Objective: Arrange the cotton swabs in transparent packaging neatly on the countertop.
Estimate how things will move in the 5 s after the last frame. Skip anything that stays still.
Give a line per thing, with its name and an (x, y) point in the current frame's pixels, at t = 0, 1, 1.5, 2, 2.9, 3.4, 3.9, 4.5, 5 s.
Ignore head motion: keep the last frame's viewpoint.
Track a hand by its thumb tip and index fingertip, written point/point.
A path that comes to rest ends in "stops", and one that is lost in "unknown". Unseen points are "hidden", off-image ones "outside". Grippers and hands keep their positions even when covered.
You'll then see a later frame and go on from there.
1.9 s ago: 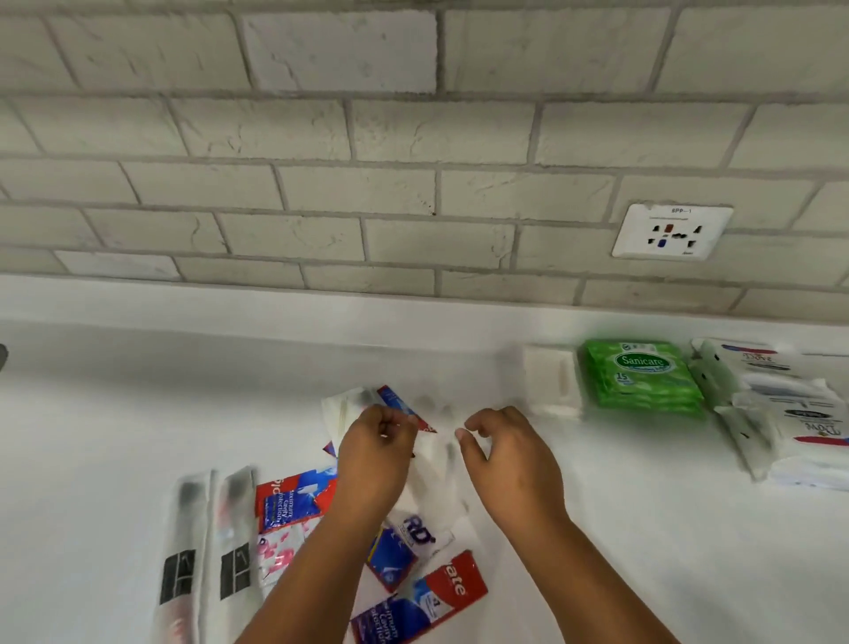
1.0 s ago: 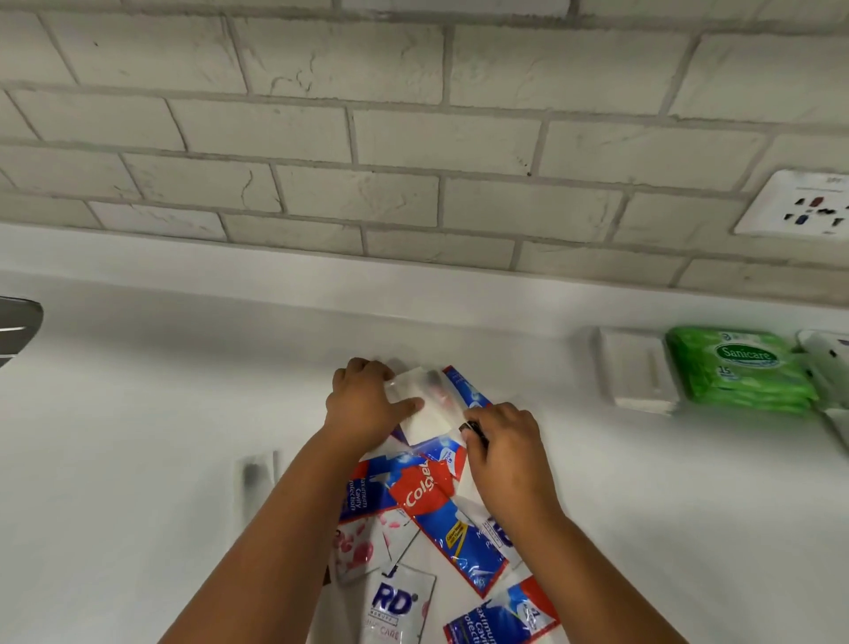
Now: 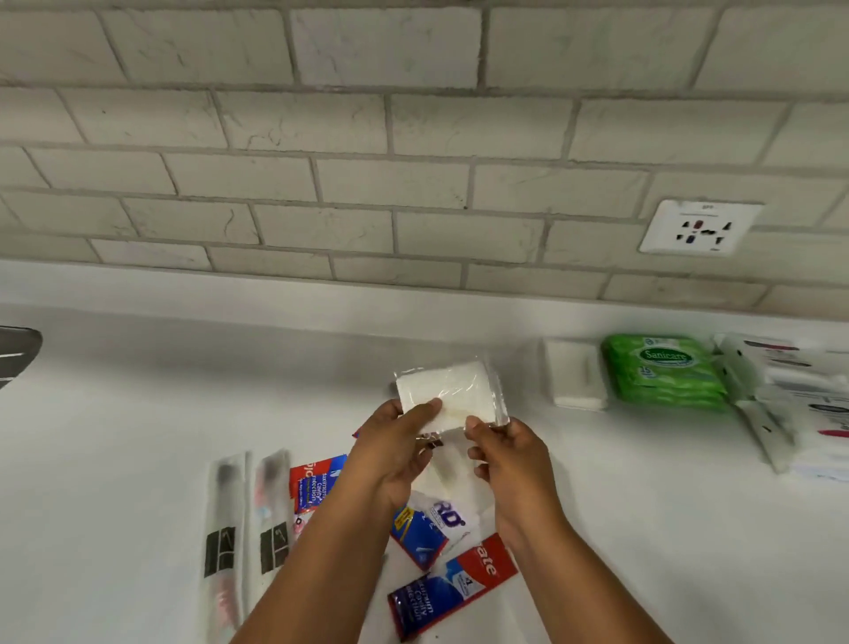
clear pack of cotton swabs: (450, 396) (580, 365) (577, 368) (577, 368) (577, 368) (577, 368) hidden hidden hidden
clear pack of cotton swabs: (448, 475) (448, 475) (448, 475) (448, 475) (459, 468) (499, 453) (565, 381) (586, 361) (581, 367)
left hand: (440, 400)/(434, 399) (567, 364)/(551, 361) (554, 359)/(545, 366) (458, 385)/(456, 396) (439, 442)/(419, 414) (445, 434)/(428, 418) (534, 407)/(537, 403) (553, 349)/(555, 351) (549, 355)/(548, 359)
right hand: (470, 418)/(471, 428) (603, 380)/(611, 374) (612, 380)/(615, 378) (561, 413)/(561, 411) (457, 445)/(475, 428) (533, 435)/(525, 426) (571, 419)/(593, 423) (622, 376)/(630, 404) (619, 385)/(624, 401)

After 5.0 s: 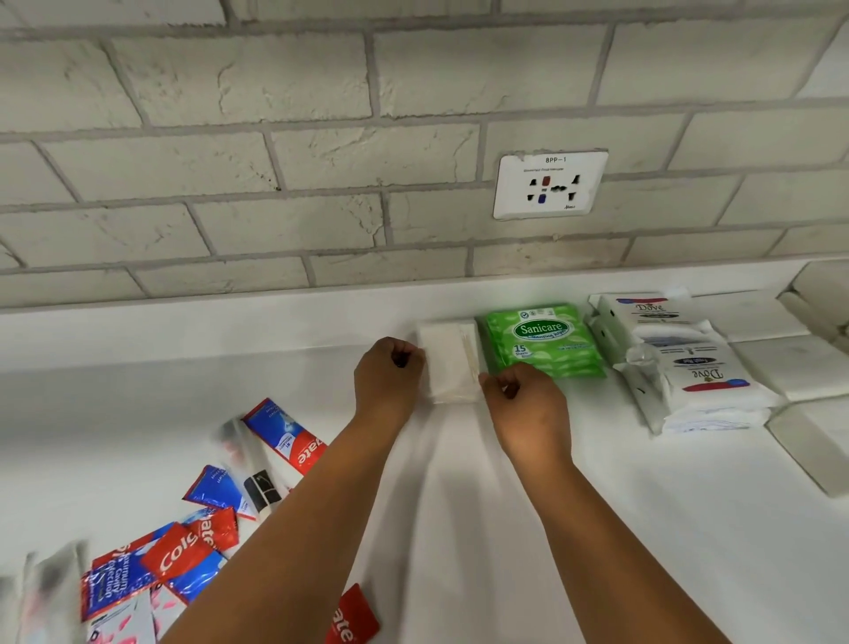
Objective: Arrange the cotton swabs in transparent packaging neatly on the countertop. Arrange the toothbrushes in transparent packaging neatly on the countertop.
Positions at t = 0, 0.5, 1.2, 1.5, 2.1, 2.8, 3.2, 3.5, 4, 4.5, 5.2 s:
toothbrush in clear wrapper: (263, 489) (263, 489) (254, 498) (260, 496) (393, 426) (396, 400) stops
toothbrush in clear wrapper: (53, 604) (53, 604) (53, 604) (53, 604) (53, 604) (53, 604) (53, 604) (53, 604) outside outside (291, 464)
left hand: (414, 350)/(415, 354) (315, 412)/(321, 421) (244, 530)/(238, 509) (249, 519)/(231, 493) (390, 432)/(383, 413) (395, 410)/(388, 397) (340, 396)/(339, 397) (169, 469)/(175, 474) outside outside (284, 465)/(263, 447)
right hand: (488, 372)/(494, 390) (452, 420)/(461, 435) (261, 536)/(312, 498) (275, 531)/(302, 528) (406, 476)/(411, 471) (405, 459)/(407, 444) (384, 463)/(399, 443) (239, 513)/(257, 477) outside outside (281, 509)/(306, 493)

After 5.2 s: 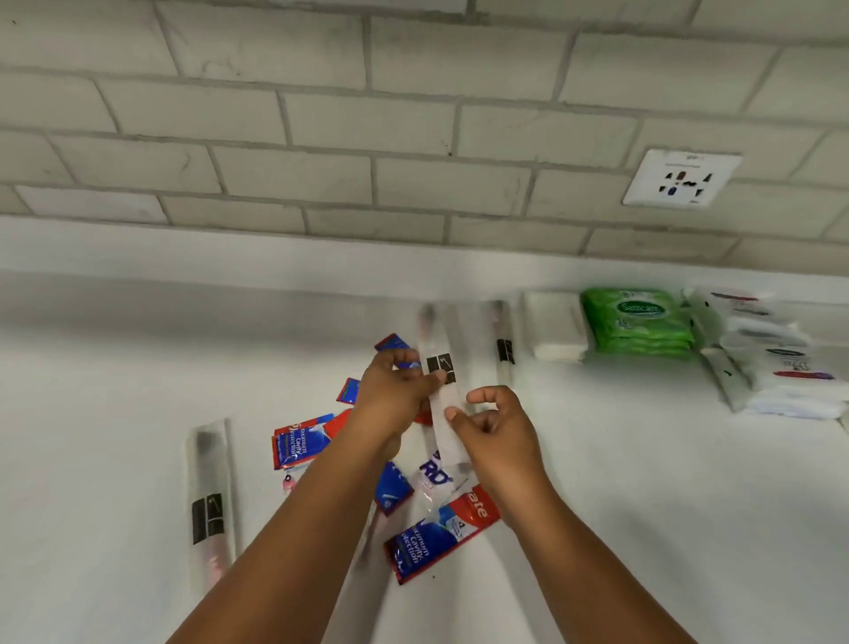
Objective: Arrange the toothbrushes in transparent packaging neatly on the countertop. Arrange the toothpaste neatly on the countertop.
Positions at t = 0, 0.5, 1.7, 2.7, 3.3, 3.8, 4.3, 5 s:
toothbrush in clear wrapper: (443, 377) (481, 350) stops
toothbrush in clear wrapper: (208, 518) (208, 518) (208, 518) (209, 522) (379, 396) (502, 346) (500, 349) (494, 343)
left hand: (444, 375)/(421, 360) (484, 345)/(472, 330) (407, 360)/(404, 350) (234, 476)/(216, 483) (377, 371)/(376, 371) (503, 347)/(488, 332) (487, 341)/(477, 334) (401, 404)/(395, 381)
right hand: (450, 404)/(467, 396) (498, 384)/(490, 391) (433, 391)/(445, 370) (201, 573)/(245, 513) (383, 436)/(397, 431) (510, 385)/(518, 379) (506, 382)/(517, 370) (443, 410)/(450, 388)

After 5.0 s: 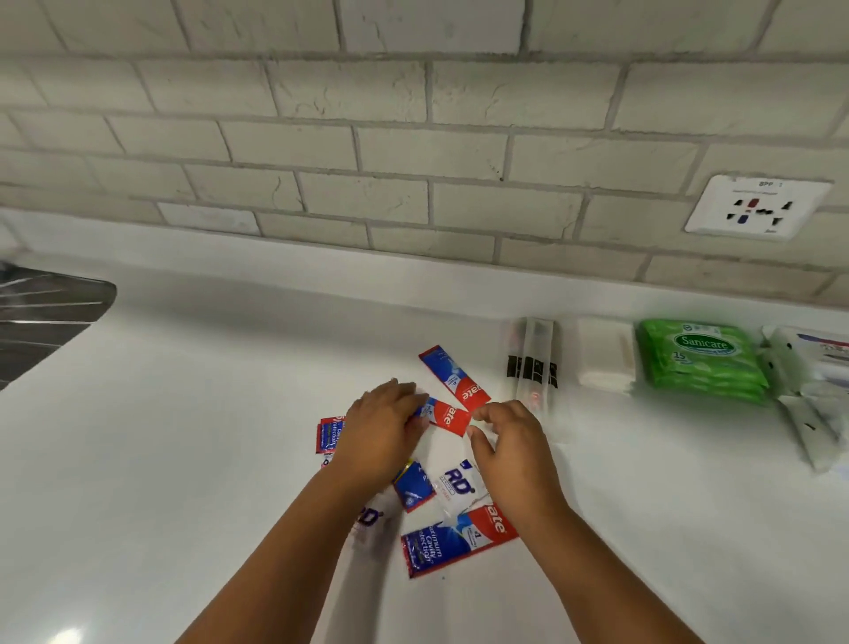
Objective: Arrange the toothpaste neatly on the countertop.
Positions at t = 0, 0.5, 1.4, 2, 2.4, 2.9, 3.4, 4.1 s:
red and blue toothpaste sachet: (455, 380) (439, 368) (455, 323) (460, 322) (460, 322) (460, 322) (460, 322) hidden
red and blue toothpaste sachet: (442, 416) (442, 416) (442, 416) (442, 416) (404, 410) (401, 402) (429, 349) (460, 320)
left hand: (427, 413)/(425, 390) (400, 414)/(405, 389) (426, 328)/(436, 323) (421, 329)/(425, 317) (405, 389)/(401, 363) (402, 395)/(390, 371) (401, 331)/(397, 327) (435, 311)/(433, 307)
right hand: (464, 423)/(476, 403) (444, 395)/(458, 376) (459, 335)/(464, 326) (452, 335)/(462, 325) (410, 413)/(431, 394) (405, 420)/(428, 404) (449, 355)/(471, 354) (489, 317)/(499, 313)

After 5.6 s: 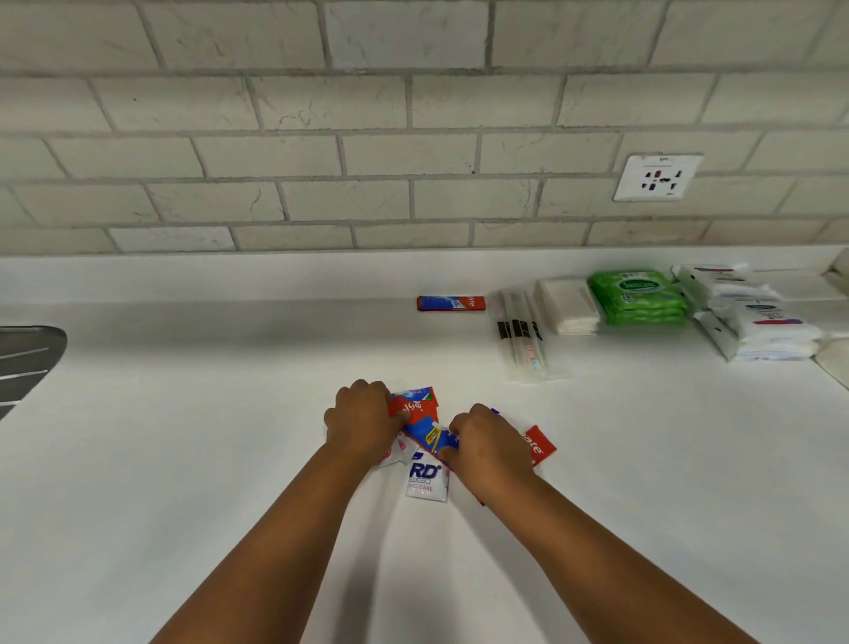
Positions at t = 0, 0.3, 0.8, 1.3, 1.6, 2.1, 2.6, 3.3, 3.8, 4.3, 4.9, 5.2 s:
toothpaste sachet with yellow label: (430, 430) (431, 427) (441, 335) (453, 292) (452, 299) (447, 293) (451, 299) (451, 299) (451, 299) hidden hidden hidden
red and blue toothpaste sachet: (388, 416) (388, 416) (388, 416) (388, 416) (388, 416) (388, 416) (388, 416) (401, 411) (428, 357) (454, 290) (452, 298) (451, 299)
left hand: (409, 406)/(384, 394) (403, 386)/(397, 388) (401, 311)/(395, 318) (422, 292)/(418, 286) (419, 298)/(417, 295) (408, 294)/(405, 299) (385, 367)/(378, 374) (369, 402)/(357, 397) (387, 347)/(380, 348) (419, 292)/(415, 290) (419, 296)/(417, 294) (411, 282)/(397, 283)
right hand: (438, 440)/(453, 421) (440, 442)/(456, 422) (460, 347)/(476, 339) (478, 293)/(484, 290) (480, 294)/(478, 294) (463, 290)/(466, 287) (408, 396)/(410, 375) (419, 414)/(428, 387) (450, 360)/(460, 346) (478, 286)/(491, 278) (476, 290)/(481, 290) (472, 281)/(480, 286)

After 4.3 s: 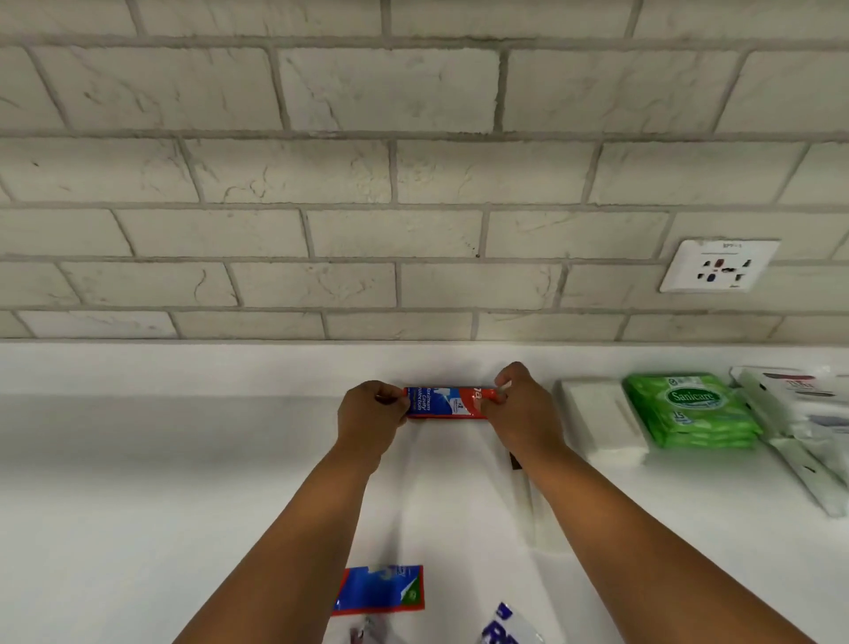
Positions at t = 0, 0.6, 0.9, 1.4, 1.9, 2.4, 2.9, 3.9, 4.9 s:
toothpaste sachet with green corner: (375, 590) (375, 590) (375, 590) (375, 590) (363, 581) (363, 582) (409, 480) (449, 399) (451, 459)
left hand: (405, 399)/(401, 397) (408, 396)/(406, 391) (396, 383)/(380, 380) (357, 464)/(356, 461) (335, 579)/(325, 533) (334, 579)/(328, 558) (371, 474)/(374, 463) (416, 390)/(400, 377) outside
right hand: (482, 395)/(499, 384) (480, 392)/(486, 390) (475, 387)/(484, 391) (410, 485)/(418, 477) (395, 583)/(397, 534) (394, 595)/(397, 556) (447, 478)/(451, 461) (480, 390)/(485, 388) outside/(562, 626)

